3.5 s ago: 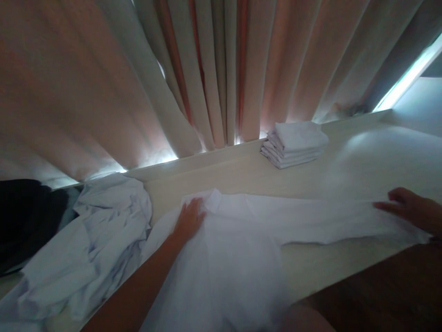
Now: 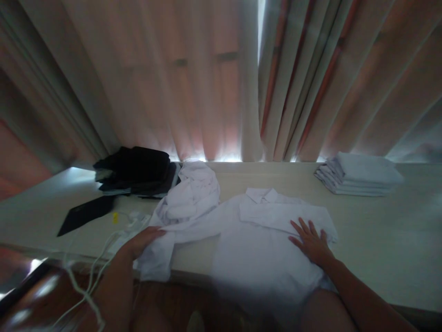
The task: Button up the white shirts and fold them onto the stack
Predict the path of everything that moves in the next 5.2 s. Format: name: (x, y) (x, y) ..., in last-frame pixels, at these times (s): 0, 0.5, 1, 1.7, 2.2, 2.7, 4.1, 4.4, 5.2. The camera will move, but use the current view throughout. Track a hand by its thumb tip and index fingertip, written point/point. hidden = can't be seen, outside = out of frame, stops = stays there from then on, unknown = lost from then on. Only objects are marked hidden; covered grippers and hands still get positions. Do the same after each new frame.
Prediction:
white long-sleeved shirt: (268, 254) (270, 255) (253, 257) (263, 243) (266, 245) (264, 247) stops
right hand: (291, 237)/(292, 223) (244, 234)/(244, 222) (215, 232)/(221, 229) (323, 193)/(322, 195) (325, 203)/(330, 206) (319, 216)/(324, 213) (323, 241)/(326, 225) (321, 234)/(321, 219) (317, 216)/(319, 214)

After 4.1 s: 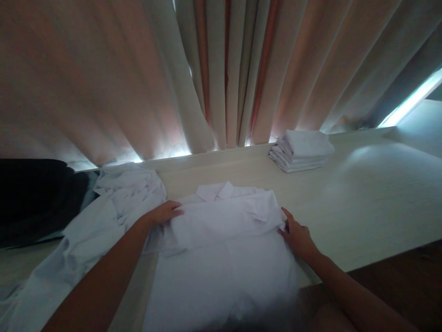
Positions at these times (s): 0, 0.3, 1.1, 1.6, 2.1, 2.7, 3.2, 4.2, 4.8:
white long-sleeved shirt: (224, 260) (227, 262) (227, 260) (229, 256) (223, 257) (228, 230) (228, 234) (231, 245) (228, 246)
left hand: (184, 212)/(183, 214) (187, 210)/(186, 208) (173, 213)/(172, 211) (178, 250)/(176, 229) (159, 252)/(168, 230) (182, 212)/(176, 200) (168, 252)/(172, 244) (231, 271)/(235, 254) (230, 272)/(232, 261)
right hand: (282, 228)/(283, 209) (280, 222)/(278, 205) (274, 203)/(276, 200) (266, 214)/(265, 205) (259, 220)/(261, 206) (252, 191)/(253, 180) (276, 207)/(276, 201) (247, 257)/(245, 254) (245, 257)/(244, 256)

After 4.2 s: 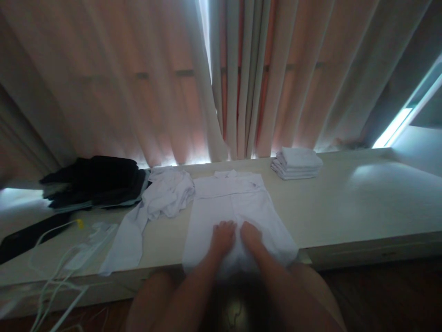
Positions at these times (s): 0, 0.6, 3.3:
white long-sleeved shirt: (235, 219) (233, 219) (235, 252)
left hand: (234, 233)/(237, 225) (233, 233)/(235, 229) (159, 323)/outside
right hand: (245, 228)/(245, 229) (244, 228)/(244, 230) outside

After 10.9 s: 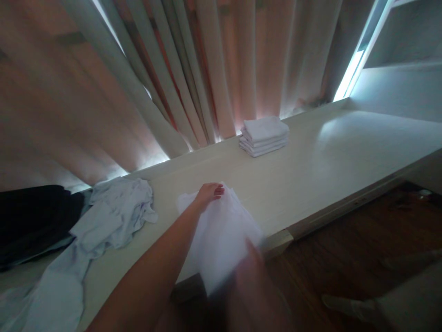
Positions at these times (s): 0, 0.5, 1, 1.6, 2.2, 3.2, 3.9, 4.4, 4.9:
white long-sleeved shirt: (223, 238) (218, 233) (217, 231) (209, 238) (212, 242) (209, 219) (210, 217) (209, 218) (208, 232)
left hand: (219, 184)/(223, 189) (198, 229)/(202, 215) (195, 231)/(201, 218) (175, 270)/(184, 249) (182, 275)/(193, 252) (186, 212)/(185, 222) (200, 217)/(198, 205) (202, 218)/(199, 206) (189, 214)/(191, 208)
right hand: (237, 251)/(240, 229) (219, 222)/(214, 209) (224, 223)/(221, 208) (251, 234)/(227, 228) (246, 241)/(228, 243) (225, 204)/(228, 210) (211, 219)/(217, 202) (212, 220)/(218, 203) (214, 219)/(217, 206)

